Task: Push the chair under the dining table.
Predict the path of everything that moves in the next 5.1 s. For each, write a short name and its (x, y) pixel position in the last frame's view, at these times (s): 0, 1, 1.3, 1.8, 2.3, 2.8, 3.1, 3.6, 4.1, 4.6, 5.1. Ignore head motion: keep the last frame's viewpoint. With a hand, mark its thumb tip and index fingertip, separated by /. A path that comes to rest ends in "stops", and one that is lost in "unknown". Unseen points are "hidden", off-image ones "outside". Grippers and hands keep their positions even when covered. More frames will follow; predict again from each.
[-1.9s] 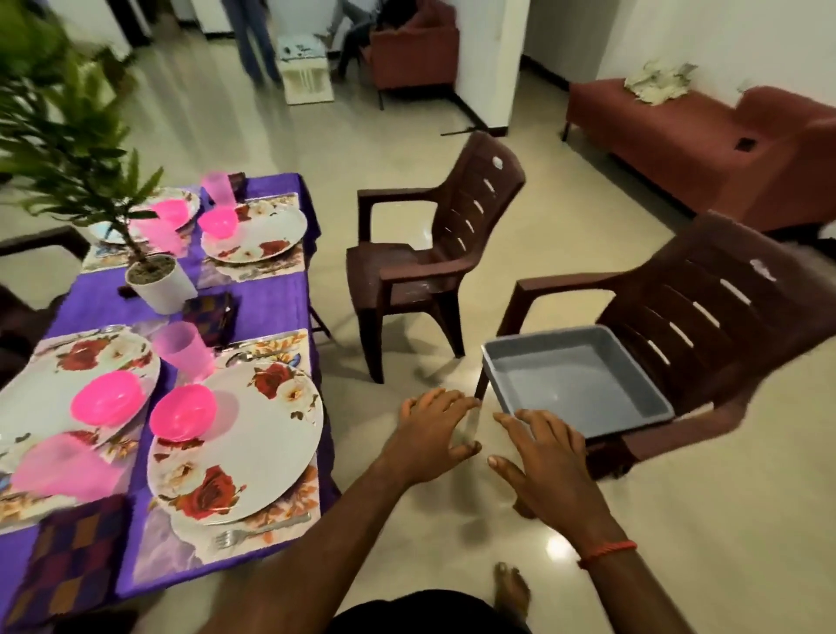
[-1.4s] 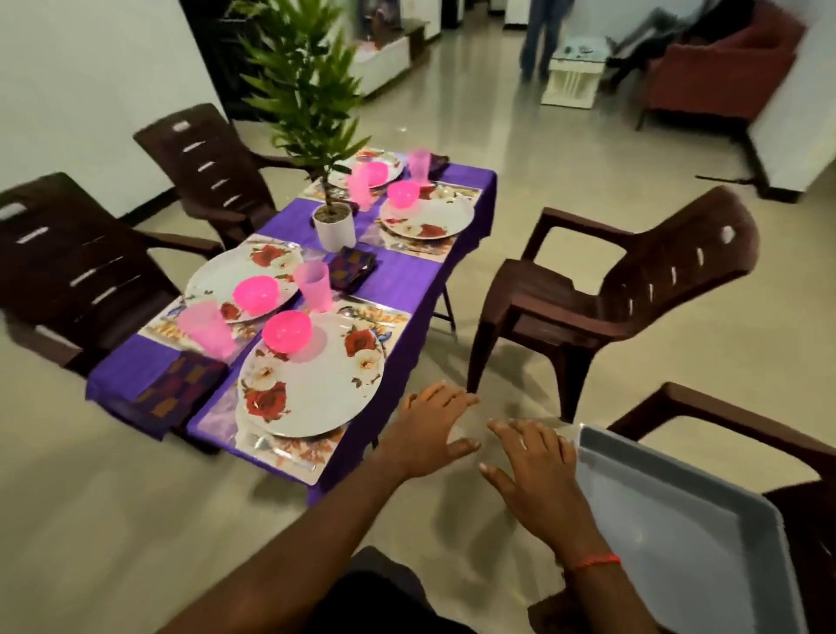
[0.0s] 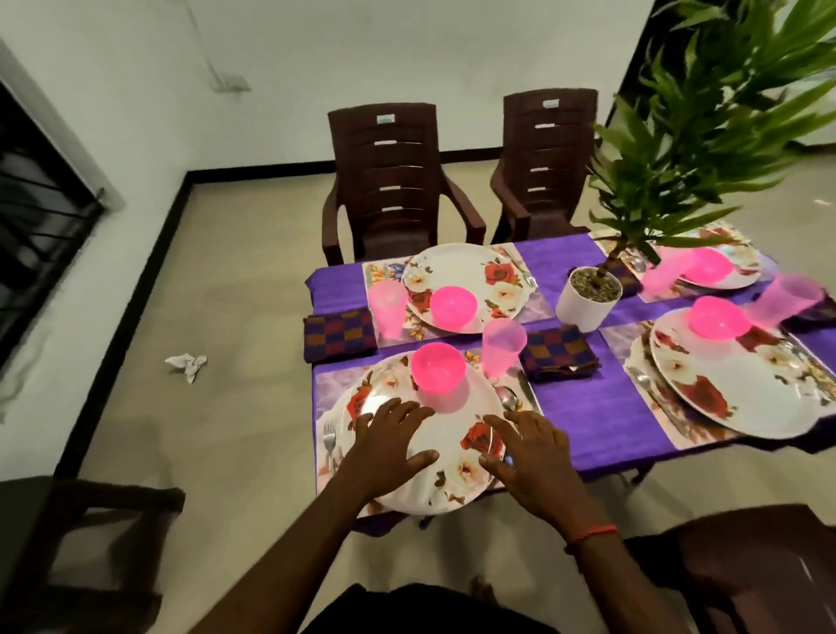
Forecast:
left hand: (437, 450)/(429, 408) (366, 472)/(351, 454) (360, 480)/(349, 465) (338, 464)/(326, 461) (330, 468)/(330, 477) (327, 469)/(324, 472) (326, 469)/(323, 471) (328, 468)/(326, 473) (330, 470)/(327, 480) (331, 470)/(326, 468) (349, 434)/(338, 413)
right hand: (480, 457)/(487, 422) (493, 456)/(482, 435) (485, 448)/(474, 432) (518, 440)/(519, 424) (523, 432)/(520, 426) (531, 430)/(530, 420) (539, 432)/(537, 422) (531, 438)/(533, 426) (534, 437)/(534, 424) (529, 446)/(531, 422) (481, 420)/(484, 392)

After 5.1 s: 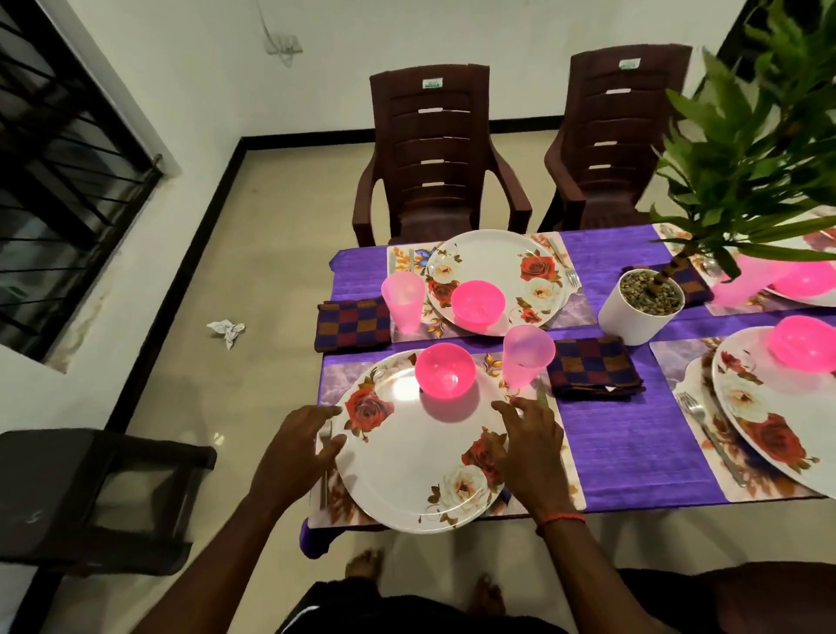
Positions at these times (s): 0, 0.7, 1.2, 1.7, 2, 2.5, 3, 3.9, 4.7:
left hand: (343, 439)/(336, 414) (371, 452)/(389, 427) (352, 570)/(388, 535) outside outside outside unknown
right hand: (490, 441)/(497, 410) (459, 520)/(491, 501) outside outside outside unknown

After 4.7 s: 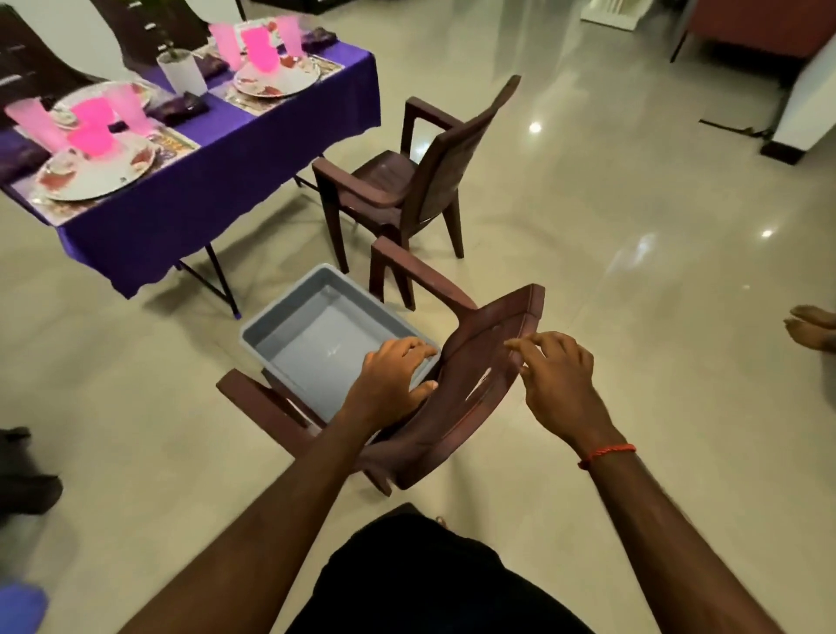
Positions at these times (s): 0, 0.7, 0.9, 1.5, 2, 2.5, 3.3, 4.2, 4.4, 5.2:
dark brown plastic armchair: (425, 392) (425, 392) (425, 392) (422, 392) (406, 386) (356, 363) (315, 336) (314, 332) (315, 334) (308, 324)
grey plastic tray: (333, 342) (333, 342) (333, 342) (343, 352) (329, 347) (290, 325) (258, 303) (255, 299) (258, 300) (255, 293)
left hand: (435, 384)/(431, 351) (462, 338)/(432, 324) (486, 331)/(446, 324) (518, 394)/(472, 380) (458, 402)/(449, 393) (371, 363)/(363, 357) (309, 306)/(301, 305) (310, 296)/(302, 295) (312, 295)/(301, 297) (311, 280)/(300, 278)
right hand: (526, 365)/(511, 346) (485, 318)/(472, 300) (496, 326)/(478, 310) (537, 358)/(510, 341) (489, 326)/(487, 326) (411, 293)/(406, 300) (351, 278)/(343, 271) (350, 268)/(346, 264) (356, 277)/(348, 269) (347, 256)/(338, 249)

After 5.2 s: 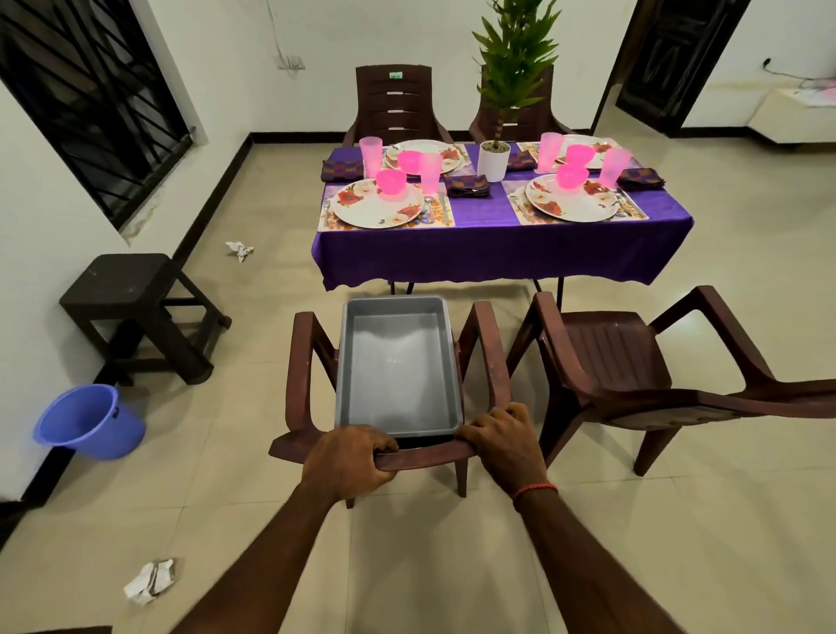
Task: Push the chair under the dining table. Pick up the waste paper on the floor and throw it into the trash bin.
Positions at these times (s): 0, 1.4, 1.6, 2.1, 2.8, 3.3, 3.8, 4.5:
dark brown plastic armchair: (405, 441) (430, 410) stops
left hand: (398, 463)/(397, 440) (345, 478)/(326, 445) (290, 501)/(266, 465) (137, 582)/(127, 537) outside/(14, 523) outside/(6, 493) (30, 496)/(46, 501) (128, 557)/(124, 566)
right hand: (463, 454)/(461, 437) (348, 462)/(348, 421) (295, 491)/(295, 441) (167, 563)/(167, 517) (60, 529)/(63, 495) (31, 514)/(39, 487) (45, 506)/(65, 487) (139, 569)/(160, 549)

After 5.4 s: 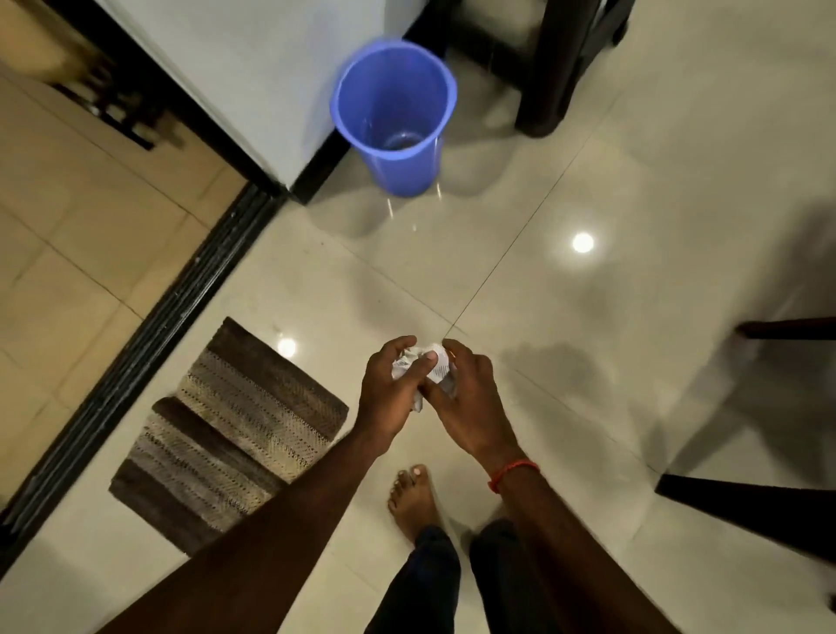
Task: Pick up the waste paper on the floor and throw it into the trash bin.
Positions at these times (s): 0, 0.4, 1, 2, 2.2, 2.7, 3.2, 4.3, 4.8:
crumpled white paper with orange mark: (423, 369) (523, 352) hidden hidden hidden hidden hidden outside outside
left hand: (432, 351)/(419, 338) (602, 317)/(538, 282) unknown
right hand: (423, 375)/(439, 343) (585, 366)/(579, 298) unknown

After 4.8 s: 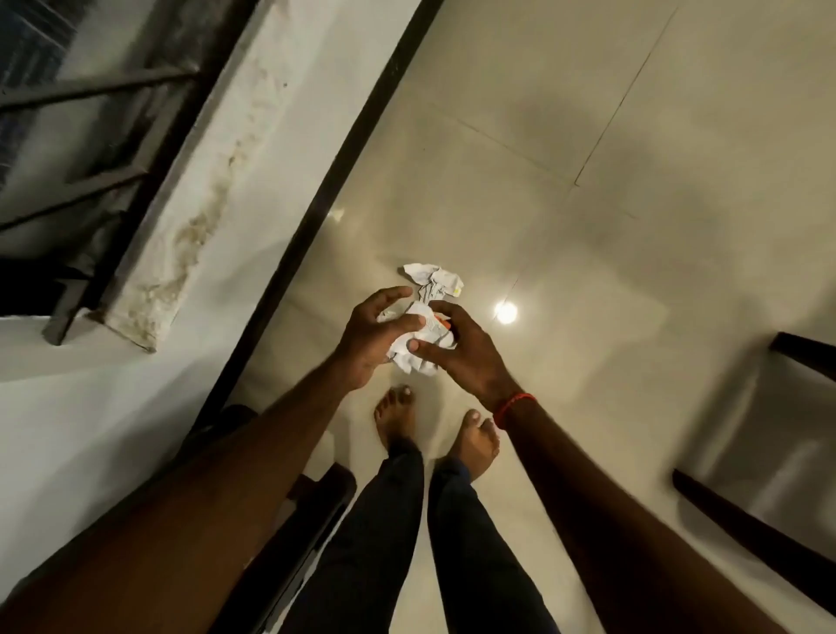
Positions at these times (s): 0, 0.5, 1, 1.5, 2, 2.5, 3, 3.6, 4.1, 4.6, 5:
crumpled white paper with orange mark: (421, 339) (429, 296) (437, 292) (439, 299) (442, 283) hidden hidden hidden hidden hidden outside
crumpled white paper: (434, 280) (434, 280) (427, 275) (428, 277) (423, 242) (334, 202) outside hidden outside outside outside
left hand: (424, 321)/(414, 291) (430, 280)/(414, 257) (437, 288)/(436, 273) (442, 287)/(438, 275) (457, 265)/(450, 244) unknown
right hand: (409, 343)/(425, 309) (419, 291)/(432, 277) (423, 293)/(444, 276) (423, 304)/(448, 273) (409, 309)/(468, 221) unknown

